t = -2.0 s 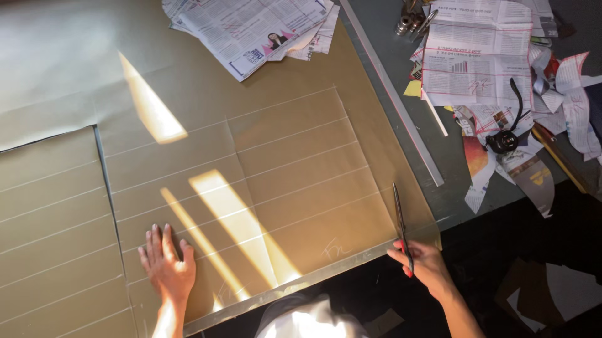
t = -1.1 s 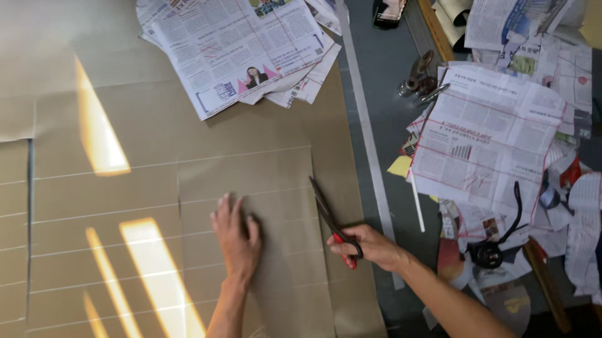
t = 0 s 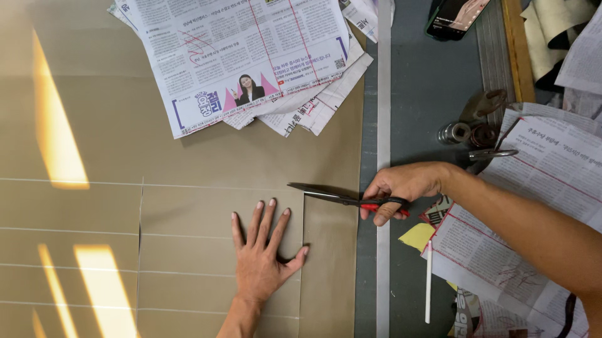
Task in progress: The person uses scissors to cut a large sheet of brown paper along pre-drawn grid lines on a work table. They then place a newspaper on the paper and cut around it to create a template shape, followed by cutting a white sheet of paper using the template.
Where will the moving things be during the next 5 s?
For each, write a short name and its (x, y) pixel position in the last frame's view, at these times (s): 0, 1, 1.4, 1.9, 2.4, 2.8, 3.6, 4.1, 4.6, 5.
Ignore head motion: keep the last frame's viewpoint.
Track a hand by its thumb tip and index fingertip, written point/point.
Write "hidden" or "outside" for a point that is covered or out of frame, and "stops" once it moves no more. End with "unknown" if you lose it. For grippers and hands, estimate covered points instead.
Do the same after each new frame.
red and black scissors: (350, 200) (356, 188) (354, 192) (333, 191) (296, 190) (265, 189) (240, 187) (246, 185) (220, 189) (193, 187)
left hand: (306, 246)/(287, 210) (300, 247)/(294, 220) (301, 248)/(294, 221) (302, 249)/(295, 221) (301, 251)/(293, 222) (302, 250)/(293, 221) (304, 253)/(291, 222) (189, 237)/(157, 210) (185, 239)/(146, 209) (185, 239)/(146, 207)
right hand: (378, 226)/(370, 220) (382, 222)/(380, 201) (373, 225)/(374, 206) (353, 225)/(356, 204) (316, 221)/(321, 202) (288, 219)/(293, 203) (266, 214)/(270, 196) (265, 217)/(269, 197) (232, 221)/(244, 202) (204, 221)/(219, 200)

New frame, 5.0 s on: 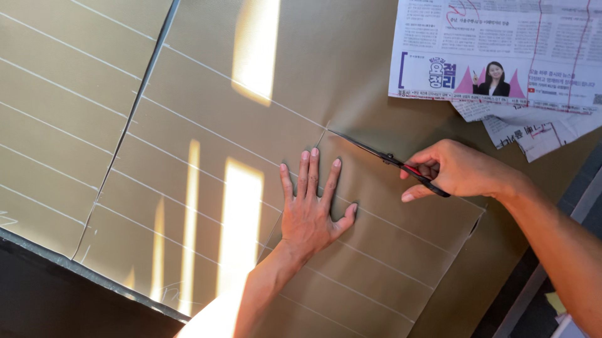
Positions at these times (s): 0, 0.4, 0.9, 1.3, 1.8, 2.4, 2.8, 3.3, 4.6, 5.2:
red and black scissors: (390, 160) (371, 150) (333, 132) (297, 112) (260, 94) (220, 72) (212, 68) (385, 152) outside outside
newspaper template with woman's photo: (501, 45) (501, 45) (501, 45) (501, 45) (501, 45) (501, 45) (501, 45) (501, 45) outside (355, 215)
rectangular brown paper piece: (367, 258) (367, 258) (367, 258) (367, 258) (367, 258) (367, 258) (367, 258) (367, 258) (342, 263) (363, 331)
left hand: (353, 206)/(336, 158) (354, 206)/(335, 158) (352, 205)/(332, 158) (352, 204)/(332, 156) (350, 203)/(332, 157) (350, 206)/(333, 161) (351, 204)/(332, 160) (344, 203)/(338, 168) (394, 100)/(413, 68) outside
right hand: (399, 202)/(409, 184) (376, 192)/(390, 177) (341, 171)/(356, 155) (307, 149)/(330, 141) (272, 132)/(297, 122) (237, 112)/(263, 101) (226, 105)/(259, 91) (359, 200)/(379, 164) outside/(351, 319) outside/(456, 327)

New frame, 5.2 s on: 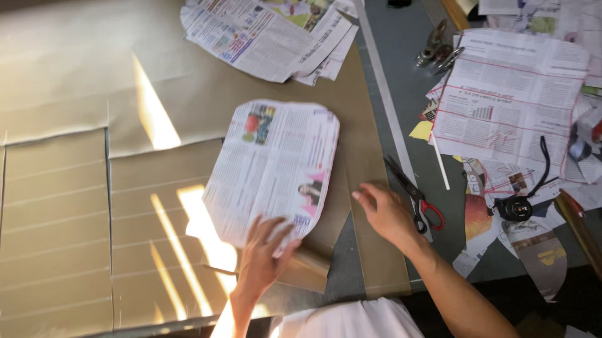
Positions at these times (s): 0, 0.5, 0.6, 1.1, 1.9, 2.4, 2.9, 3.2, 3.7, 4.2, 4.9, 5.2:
newspaper template with woman's photo: (273, 174) (266, 205) (266, 205) (230, 221) (238, 226) (241, 225) (241, 224) (239, 229) stops
rectangular brown paper piece: (287, 211) (294, 205) (294, 207) (257, 223) (235, 233) stops
left hand: (294, 244)/(291, 227) (244, 265)/(218, 265) (249, 261)/(219, 261) (175, 268)/(132, 259) (296, 228)/(277, 208) (301, 226)/(281, 207) (301, 211)/(282, 203) (303, 197)/(285, 173) stops
right hand: (357, 196)/(363, 186) (357, 208)/(357, 182) (363, 203)/(363, 179) (348, 227)/(337, 211) (335, 246)/(332, 232) (332, 225)/(332, 213) (323, 229)/(319, 211) (323, 228)/(319, 210) (323, 228)/(319, 210) (326, 229)/(321, 206) (318, 222)/(310, 196) (318, 221)/(311, 195)

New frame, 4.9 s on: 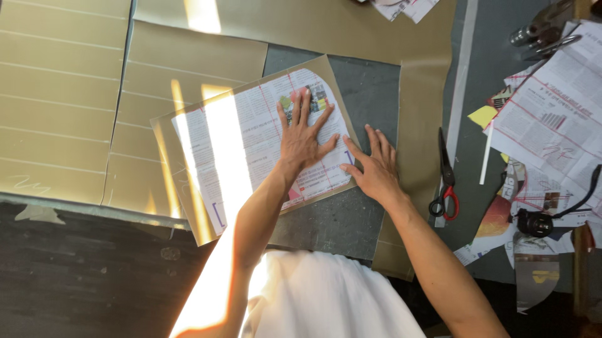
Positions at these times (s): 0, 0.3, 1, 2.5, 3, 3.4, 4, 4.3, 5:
left hand: (336, 138)/(330, 106) (334, 138)/(328, 107) (205, 199)/(179, 183) (208, 212)/(193, 170) (208, 212)/(193, 170) (208, 209)/(193, 169) (206, 210)/(190, 168) (208, 208)/(193, 166) (209, 213)/(189, 165)

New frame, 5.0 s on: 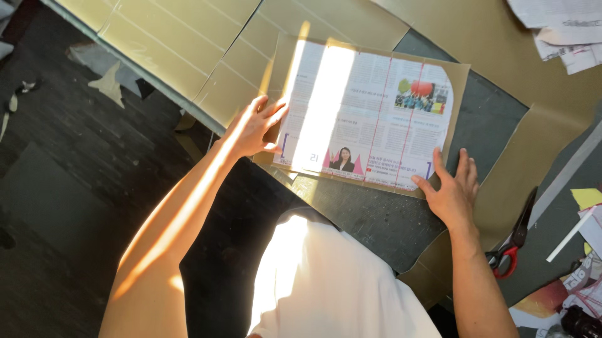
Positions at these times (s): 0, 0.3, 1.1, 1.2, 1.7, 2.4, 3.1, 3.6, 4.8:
red and black scissors: (516, 238) (516, 238) (516, 238) (516, 238) (516, 238) (516, 238) (517, 241) (516, 244) (386, 243)
left hand: (279, 157)/(286, 106) (278, 161)/(287, 107) (410, 162)/(420, 149) (427, 162)/(442, 150) (431, 157)/(451, 140) (438, 170)/(454, 144) (435, 176)/(446, 150) stops
right hand: (413, 182)/(434, 153) (412, 183)/(433, 155) (413, 184)/(434, 156) (413, 184)/(436, 156) (418, 183)/(443, 153) (491, 229)/(511, 218) (492, 266)/(525, 250) (489, 266)/(525, 251) (362, 254)/(362, 252)

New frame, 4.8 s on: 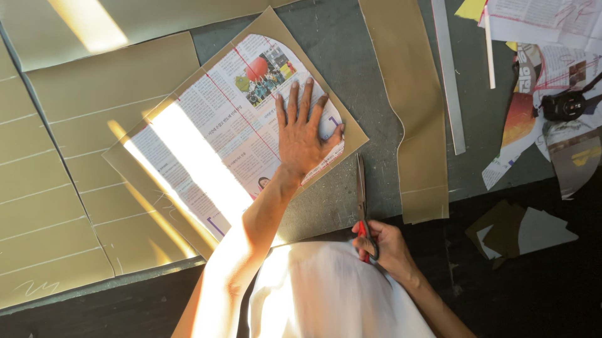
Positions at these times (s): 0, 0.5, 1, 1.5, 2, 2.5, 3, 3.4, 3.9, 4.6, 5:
red and black scissors: (363, 211) (348, 202) (349, 200) (349, 200) (350, 190) (352, 187) (355, 176) (356, 176) (353, 180) (356, 177) (358, 169)
right hand: (354, 241)/(354, 234) (329, 229)/(335, 223) (330, 227)/(336, 223) (330, 227)/(338, 224) (333, 220)/(340, 217) (336, 216)/(342, 212) (339, 207)/(345, 202) (341, 205)/(349, 197) (335, 211)/(341, 205) (342, 208)/(348, 204) (346, 201)/(353, 194)

